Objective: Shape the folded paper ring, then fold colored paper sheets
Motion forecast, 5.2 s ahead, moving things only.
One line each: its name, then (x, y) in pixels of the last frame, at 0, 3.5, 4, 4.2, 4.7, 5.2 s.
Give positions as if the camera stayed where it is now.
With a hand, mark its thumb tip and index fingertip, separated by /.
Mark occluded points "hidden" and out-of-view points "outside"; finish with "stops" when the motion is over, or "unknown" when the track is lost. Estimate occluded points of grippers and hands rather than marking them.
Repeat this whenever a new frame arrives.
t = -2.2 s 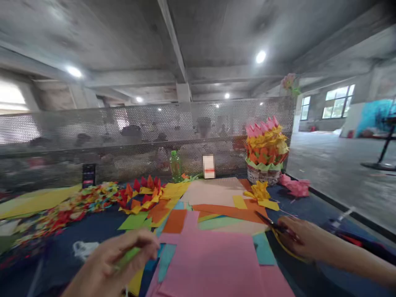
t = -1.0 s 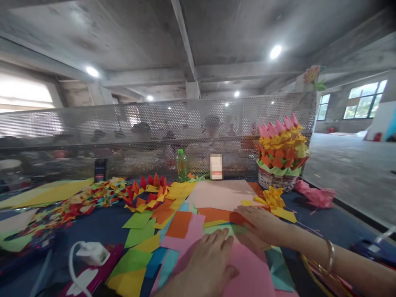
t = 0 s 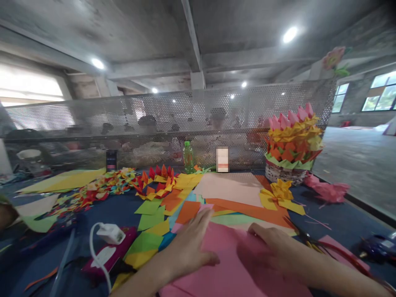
pink and yellow folded paper ring: (292, 121) (286, 116) (288, 112) (293, 106) (267, 127) (249, 202)
pink and yellow folded paper ring: (293, 132) (289, 129) (290, 124) (292, 119) (269, 144) (249, 219)
large pink paper sheet: (238, 264) (246, 252) stops
right hand: (264, 257)/(253, 244) (294, 116)/(299, 114) (309, 108)/(315, 104) (311, 99)/(318, 94) (298, 113)/(304, 108) (278, 216)/(271, 202)

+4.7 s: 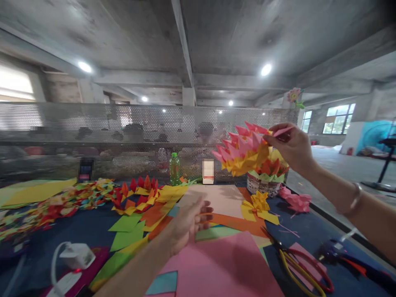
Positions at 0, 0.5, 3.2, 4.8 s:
pink and yellow folded paper ring: (244, 146) (231, 214) (228, 186) (231, 191)
pink and yellow folded paper ring: (245, 160) (230, 231) (232, 237) (232, 237)
left hand: (203, 197)/(211, 204) (199, 204)/(204, 216) (198, 201)/(197, 196) (196, 203)/(198, 196)
right hand: (266, 137)/(270, 133) (254, 225)/(248, 213) (248, 187)/(245, 190) (250, 188)/(246, 187)

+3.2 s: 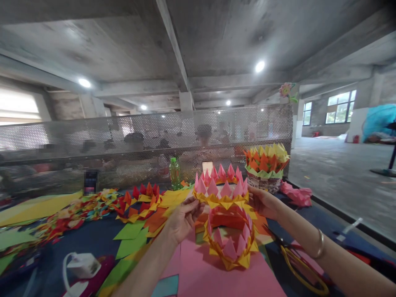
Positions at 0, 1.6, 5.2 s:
pink and yellow folded paper ring: (221, 186) (221, 191) (263, 146)
pink and yellow folded paper ring: (230, 237) (230, 237) (218, 216)
left hand: (196, 204)/(195, 199) (195, 205)/(196, 199) (201, 211)/(205, 220)
right hand: (245, 186)/(242, 189) (245, 186)/(242, 186) (232, 192)/(230, 196)

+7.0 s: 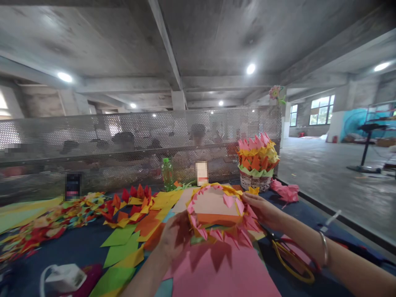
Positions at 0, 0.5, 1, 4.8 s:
pink and yellow folded paper ring: (222, 214) (227, 247) (226, 258) (284, 207)
left hand: (190, 215)/(190, 215) (197, 216)/(202, 210) (203, 219)/(207, 214) outside/(214, 289)
right hand: (242, 197)/(240, 199) (238, 205)/(237, 209) (232, 224)/(230, 230) unknown

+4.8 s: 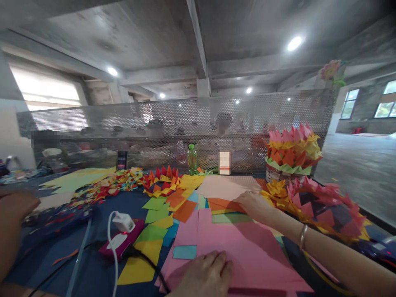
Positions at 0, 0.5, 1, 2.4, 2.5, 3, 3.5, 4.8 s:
peach paper sheet: (229, 188) (225, 184) hidden (222, 204) (221, 206) (226, 208) (226, 206) (241, 181)
left hand: (226, 279)/(232, 264) (240, 269)/(241, 238) (231, 249)/(233, 231) outside/(233, 262) (226, 280)/(225, 244) (221, 256)/(222, 229) (204, 251)/(213, 235) outside/(224, 256)

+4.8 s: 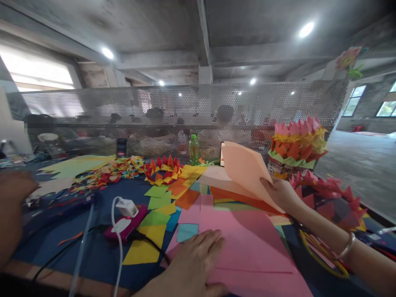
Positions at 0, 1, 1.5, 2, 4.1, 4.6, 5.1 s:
peach paper sheet: (247, 172) (232, 179) (235, 180) (237, 178) (242, 177) (245, 176) (236, 182)
stack of colored paper sheets: (235, 197) (231, 193) (232, 194) (229, 190) (227, 185) (229, 183) (229, 200)
right hand: (262, 179)/(263, 189) (245, 193)/(247, 192) (244, 199)/(246, 196) (241, 198)/(245, 195) (244, 192)/(250, 196) (243, 190)/(249, 196) (242, 200)/(244, 199)

